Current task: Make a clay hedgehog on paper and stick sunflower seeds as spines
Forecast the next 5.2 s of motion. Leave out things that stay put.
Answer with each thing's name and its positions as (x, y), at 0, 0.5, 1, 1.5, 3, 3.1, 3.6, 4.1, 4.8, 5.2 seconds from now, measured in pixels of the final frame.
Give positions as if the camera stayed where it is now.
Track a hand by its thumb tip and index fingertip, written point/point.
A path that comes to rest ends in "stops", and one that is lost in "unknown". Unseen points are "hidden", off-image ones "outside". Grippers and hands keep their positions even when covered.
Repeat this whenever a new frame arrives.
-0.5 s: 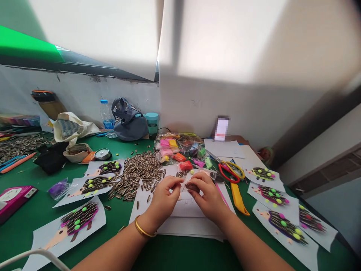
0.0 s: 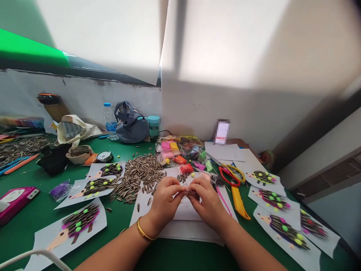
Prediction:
small plastic bag of brown clay: (191, 192) (190, 193) (190, 193) (191, 192) (197, 185) (200, 182) (199, 178) hidden hidden hidden
tiny clay nose ball: hidden hidden hidden hidden (179, 181) (178, 180) (175, 181) (176, 183) (175, 185) (175, 198)
left hand: (184, 190)/(187, 190) (184, 190)/(185, 193) (183, 189)/(183, 194) (185, 192)/(186, 190) (181, 181)/(178, 180) (179, 179)/(178, 177) (178, 181)/(177, 180) (179, 184)/(178, 181) (176, 185)/(178, 184) (173, 198)/(175, 198)
right hand: (190, 194)/(188, 194) (191, 194)/(188, 195) (191, 196)/(188, 196) (192, 195)/(189, 194) (195, 187)/(195, 182) (198, 183)/(198, 178) (196, 180)/(191, 176) (185, 197)/(179, 195) (192, 190)/(188, 190) (193, 188)/(190, 188)

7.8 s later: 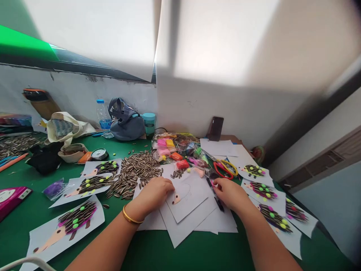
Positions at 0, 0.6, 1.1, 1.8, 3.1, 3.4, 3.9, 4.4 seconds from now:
pink sculpting tool: (217, 186) (214, 181) (192, 205) (179, 204) (178, 205) (179, 205) (200, 202) (197, 205)
right hand: (218, 186)/(215, 186) (217, 184)/(214, 183) (194, 199)/(186, 196) (208, 165)/(205, 161) (191, 207)/(189, 205) (190, 202)/(189, 205) (195, 204)/(195, 208) (189, 205)/(185, 206)

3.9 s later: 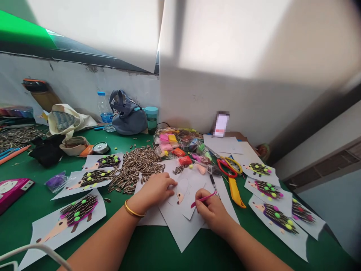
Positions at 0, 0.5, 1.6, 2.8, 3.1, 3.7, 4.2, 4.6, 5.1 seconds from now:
pink sculpting tool: (203, 199) (199, 203) (190, 210) (189, 213) (190, 211) (215, 198) (221, 195) stops
left hand: (173, 192)/(177, 185) (173, 192)/(177, 185) (173, 192)/(177, 185) (172, 192)/(177, 185) (172, 193)/(177, 185) (174, 185)/(182, 185) (172, 182)/(175, 183) (173, 185)/(176, 187) (176, 189)/(175, 187)
right hand: (197, 201)/(197, 205) (191, 202)/(187, 203) (190, 206)/(189, 209) (189, 206)/(186, 209) (189, 206)/(187, 209) (220, 188)/(210, 187) (195, 204)/(190, 196) (193, 202)/(192, 196) (193, 199)/(193, 194)

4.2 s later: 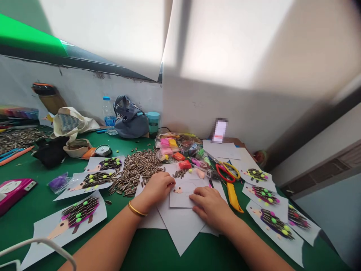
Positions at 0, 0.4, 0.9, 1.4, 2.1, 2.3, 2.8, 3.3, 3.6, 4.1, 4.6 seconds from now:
small plastic bag of brown clay: hidden hidden hidden hidden hidden hidden hidden hidden hidden (207, 160) (200, 174)
left hand: (172, 185)/(175, 186) (173, 189)/(176, 191) (176, 193)/(175, 190) (178, 192)/(175, 188) (180, 211)/(184, 184) (180, 211)/(184, 183) (178, 212)/(184, 182) (181, 205)/(184, 185) (182, 200)/(183, 186) (182, 211)/(186, 187) (177, 216)/(186, 181)
right hand: (194, 207)/(190, 199) (192, 206)/(191, 199) (192, 203)/(192, 198) (193, 202)/(192, 197) (195, 202)/(192, 196) (207, 183)/(204, 185) (214, 179)/(214, 168) (215, 179)/(214, 172) (211, 172)/(211, 163) (209, 161)/(207, 158) (201, 174)/(198, 169)

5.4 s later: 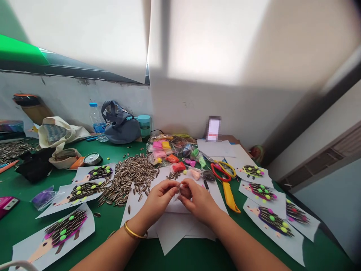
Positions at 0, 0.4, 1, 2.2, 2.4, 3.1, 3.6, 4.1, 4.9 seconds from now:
small plastic bag of brown clay: (183, 190) (183, 180) (185, 182) (183, 189) (182, 188) (183, 188) (183, 187) (183, 185) (183, 188)
left hand: (178, 189)/(179, 186) (176, 177)/(178, 177) (178, 186)/(182, 180) (176, 186)/(176, 188) (178, 188)/(176, 189) (178, 190)/(177, 190) (177, 187)/(177, 187) (177, 185)/(181, 184) (178, 187)/(179, 188)
right hand: (181, 197)/(180, 186) (181, 190)/(177, 174) (183, 187)/(181, 182) (181, 195)/(177, 180) (182, 191)/(176, 185) (184, 190)/(178, 184) (184, 189)/(179, 184) (184, 188)/(180, 183) (182, 190)/(179, 188)

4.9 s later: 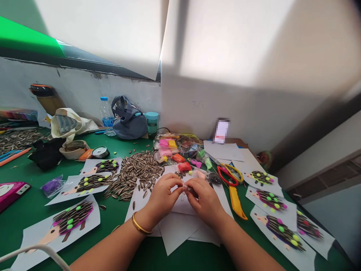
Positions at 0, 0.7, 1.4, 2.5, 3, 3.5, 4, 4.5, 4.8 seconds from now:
small plastic bag of brown clay: (190, 189) (190, 186) (191, 186) (202, 172) (194, 171) (205, 170) hidden hidden hidden
small piece of brown clay: hidden hidden (180, 182) (180, 180) (180, 179) (181, 177) (182, 181) (182, 182) (187, 188)
left hand: (184, 187)/(185, 188) (182, 184)/(183, 185) (179, 182)/(179, 185) (181, 179)/(179, 177) (183, 182)/(178, 181) (181, 179)/(181, 176) (185, 184)/(181, 182) (181, 181)/(182, 182) (185, 187)/(186, 187)
right hand: (188, 191)/(185, 188) (190, 189)/(186, 183) (190, 188)/(186, 181) (205, 173)/(203, 167) (202, 176)/(199, 168) (208, 172)/(206, 165) (199, 176)/(196, 173) (193, 186)/(190, 187) (192, 186)/(192, 190)

